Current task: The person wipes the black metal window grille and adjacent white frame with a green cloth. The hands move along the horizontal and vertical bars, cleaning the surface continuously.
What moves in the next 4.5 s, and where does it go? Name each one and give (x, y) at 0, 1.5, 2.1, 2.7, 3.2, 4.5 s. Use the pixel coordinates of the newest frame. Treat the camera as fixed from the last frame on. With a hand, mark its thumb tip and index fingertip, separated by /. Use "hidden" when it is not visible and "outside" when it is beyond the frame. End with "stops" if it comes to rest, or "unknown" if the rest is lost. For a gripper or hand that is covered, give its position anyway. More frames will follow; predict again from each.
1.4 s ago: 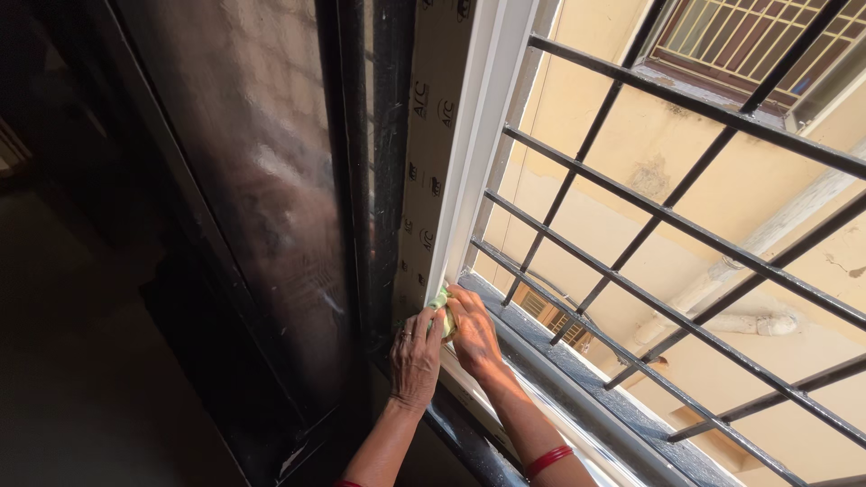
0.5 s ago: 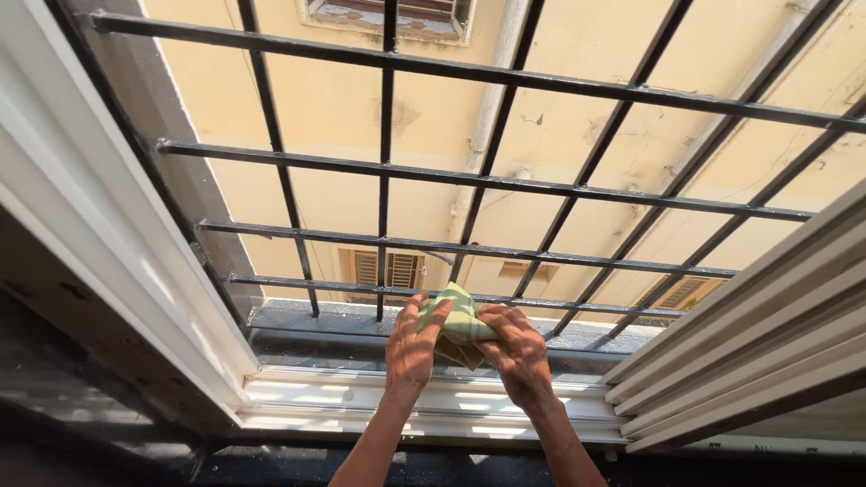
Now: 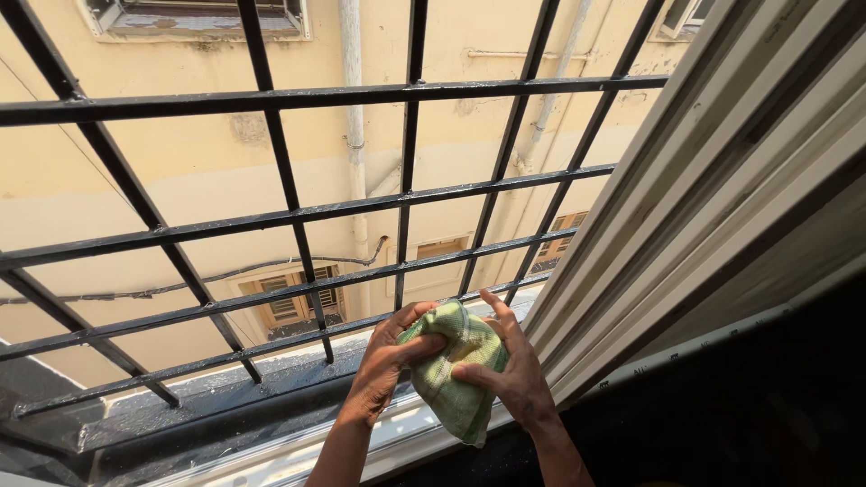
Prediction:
green cloth: (456, 365) (574, 277) (564, 283) (532, 323) (530, 313) (553, 235)
left hand: (440, 342)/(442, 313) (571, 302)/(568, 272) (550, 294)/(551, 272) (512, 321)/(518, 311) (510, 313)/(512, 300) (513, 239)/(512, 214)
right hand: (459, 371)/(484, 297) (551, 293)/(606, 282) (549, 297)/(594, 287) (516, 326)/(560, 322) (531, 320)/(556, 315) (531, 261)/(529, 230)

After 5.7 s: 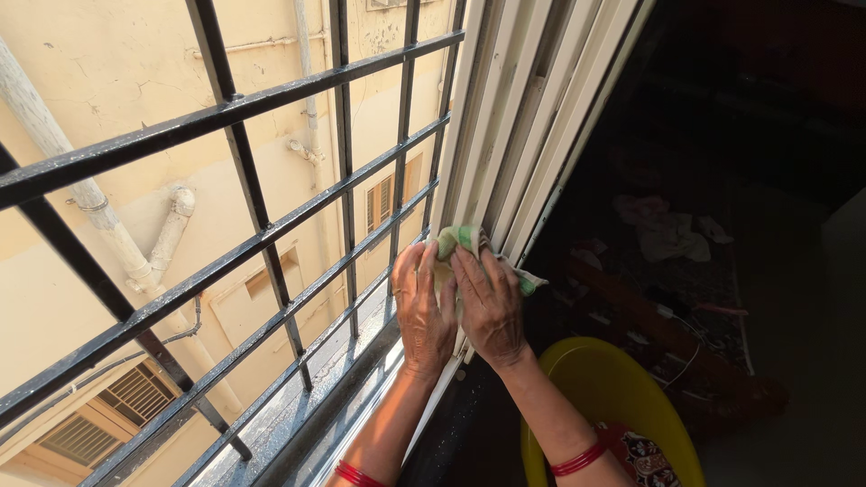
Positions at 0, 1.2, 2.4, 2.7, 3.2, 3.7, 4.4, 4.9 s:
green cloth: (463, 253) (470, 201) (496, 173) (468, 230) (516, 134) (473, 248) (488, 124) (452, 273)
left hand: (451, 280)/(435, 244) (455, 242)/(446, 194) (488, 227)/(502, 178) (473, 270)/(469, 231) (511, 204)/(527, 143) (473, 286)/(472, 248) (477, 182)/(468, 124) (448, 331)/(435, 265)
right hand: (462, 282)/(456, 258) (461, 243)/(463, 210) (464, 241)/(492, 200) (455, 277)/(475, 240) (468, 209)/(519, 167) (457, 293)/(478, 262) (483, 188)/(483, 148) (459, 304)/(446, 281)

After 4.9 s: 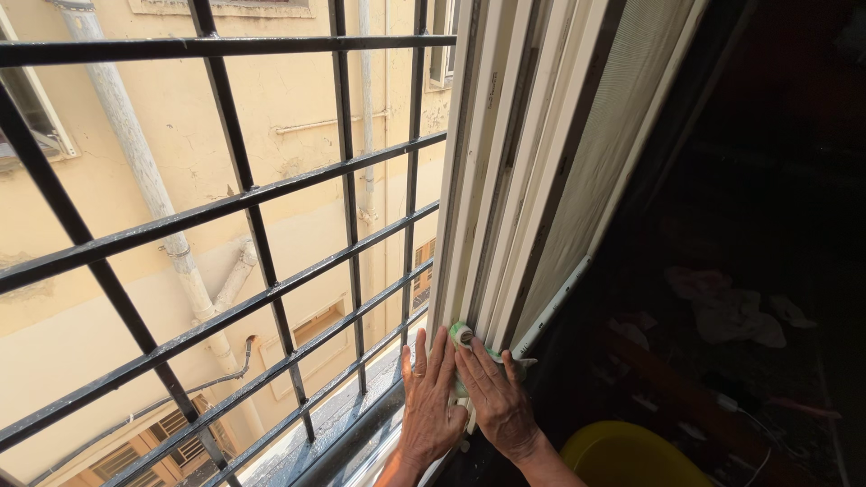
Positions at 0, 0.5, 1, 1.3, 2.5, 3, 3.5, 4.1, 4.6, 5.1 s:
green cloth: (465, 345) (479, 248) (443, 336) (433, 377) (440, 406) (430, 411) (399, 435) (399, 437) outside outside
left hand: (457, 404)/(450, 335) (455, 299)/(459, 258) (424, 372)/(423, 337) (414, 397)/(423, 377) (426, 420)/(434, 408) (421, 431)/(428, 422) (400, 447)/(402, 438) (408, 463)/(387, 437) outside outside
right hand: (470, 377)/(458, 352) (478, 283)/(463, 259) (428, 360)/(419, 334) (424, 393)/(416, 372) (449, 434)/(442, 410) (440, 444)/(431, 424) (400, 458)/(404, 438) (421, 448)/(406, 439) outside outside

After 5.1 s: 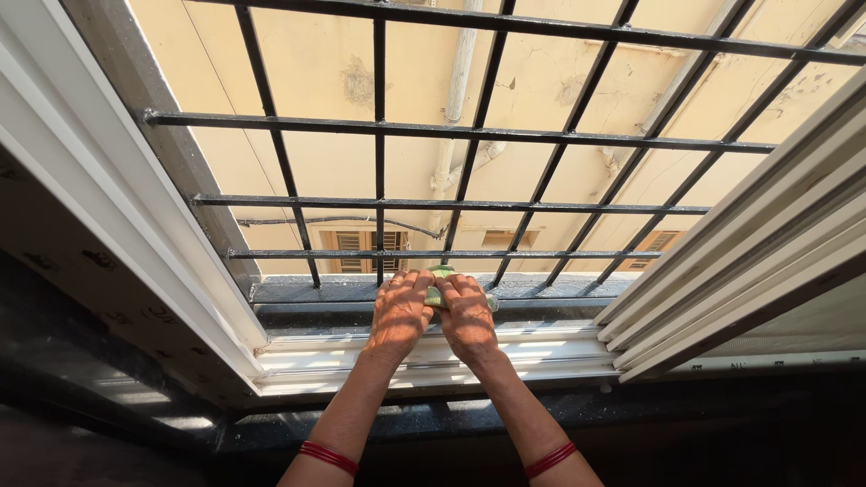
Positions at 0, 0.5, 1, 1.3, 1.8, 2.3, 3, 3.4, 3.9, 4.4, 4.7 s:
green cloth: (437, 287) (429, 286) (429, 286) (427, 282) (484, 286) (497, 303) (554, 297) (559, 294) (546, 253) (478, 255) (464, 255)
left hand: (431, 313)/(427, 284) (414, 303)/(422, 281) (421, 298)/(425, 278) (419, 304)/(423, 285) (474, 304)/(478, 289) (496, 325)/(499, 304) (550, 324)/(550, 301) (554, 318)/(556, 296) (536, 292)/(550, 270) (472, 282)/(480, 264) (454, 284)/(465, 265)
right hand: (437, 305)/(439, 279) (438, 306)/(426, 284) (438, 304)/(427, 280) (439, 308)/(428, 283) (489, 305)/(484, 278) (506, 330)/(499, 302) (557, 311)/(558, 293) (559, 310)/(565, 293) (558, 284)/(559, 254) (495, 291)/(488, 256) (481, 282)/(471, 255)

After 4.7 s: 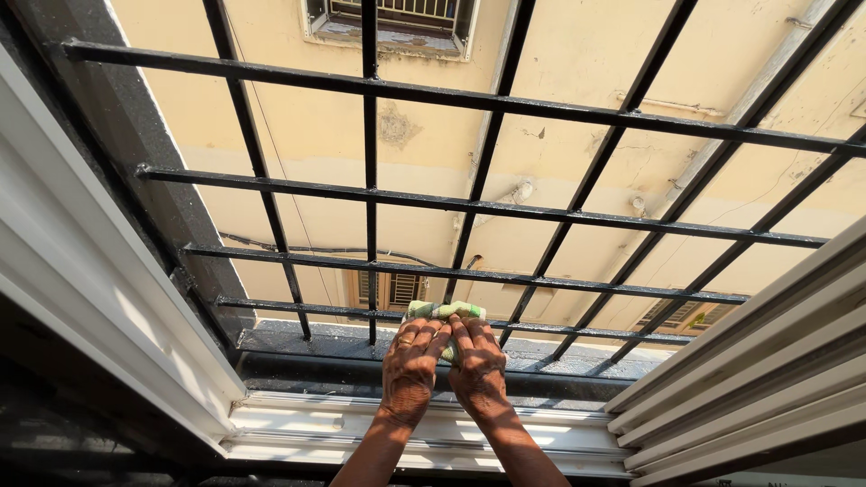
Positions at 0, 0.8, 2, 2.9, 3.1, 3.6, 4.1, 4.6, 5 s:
green cloth: (447, 315) (394, 317) (259, 320) (328, 349) (324, 354) (274, 357) (324, 349) (334, 345) (342, 345)
left hand: (435, 347)/(447, 327) (385, 348)/(393, 328) (263, 355)/(253, 331) (319, 373)/(323, 351) (319, 390)/(323, 363) (270, 371)/(265, 349) (328, 379)/(317, 349) (333, 358)/(330, 330) (334, 368)/(336, 340)
right hand: (464, 347)/(454, 316) (417, 351)/(405, 319) (267, 354)/(244, 321) (352, 374)/(328, 345) (349, 380)/(326, 356) (273, 385)/(257, 355) (332, 382)/(322, 360) (355, 365)/(339, 338) (362, 373)/(344, 351)

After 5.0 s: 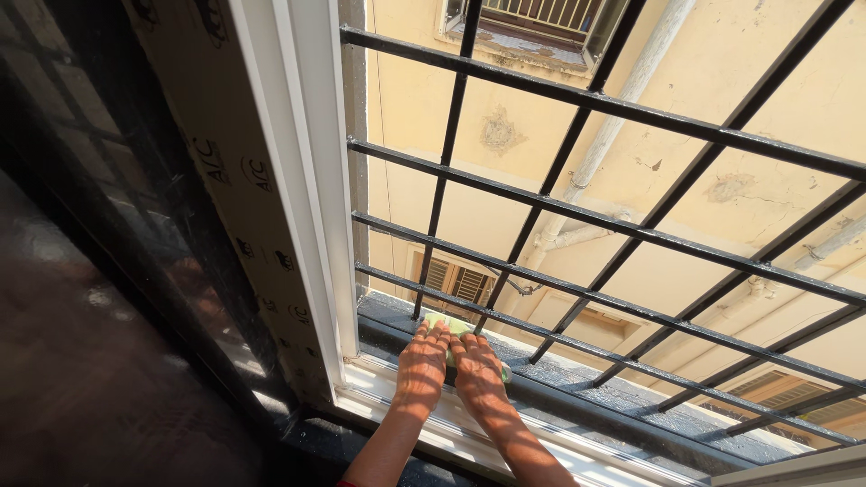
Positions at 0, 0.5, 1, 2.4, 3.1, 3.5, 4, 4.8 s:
green cloth: (452, 333) (458, 318) (457, 295) (538, 326) (605, 344) (635, 365) (697, 380) (752, 358)
left hand: (439, 352)/(446, 327) (447, 334)/(450, 307) (442, 322)/(449, 291) (523, 360)/(536, 332) (580, 384)/(597, 356) (626, 400)/(638, 373) (678, 415)/(700, 390) (729, 361)/(750, 334)
right hand: (466, 364)/(454, 339) (476, 339)/(462, 312) (468, 326)/(456, 297) (559, 367)/(542, 338) (617, 382)/(608, 359) (664, 415)/(651, 381) (709, 432)/(709, 397) (745, 358)/(764, 342)

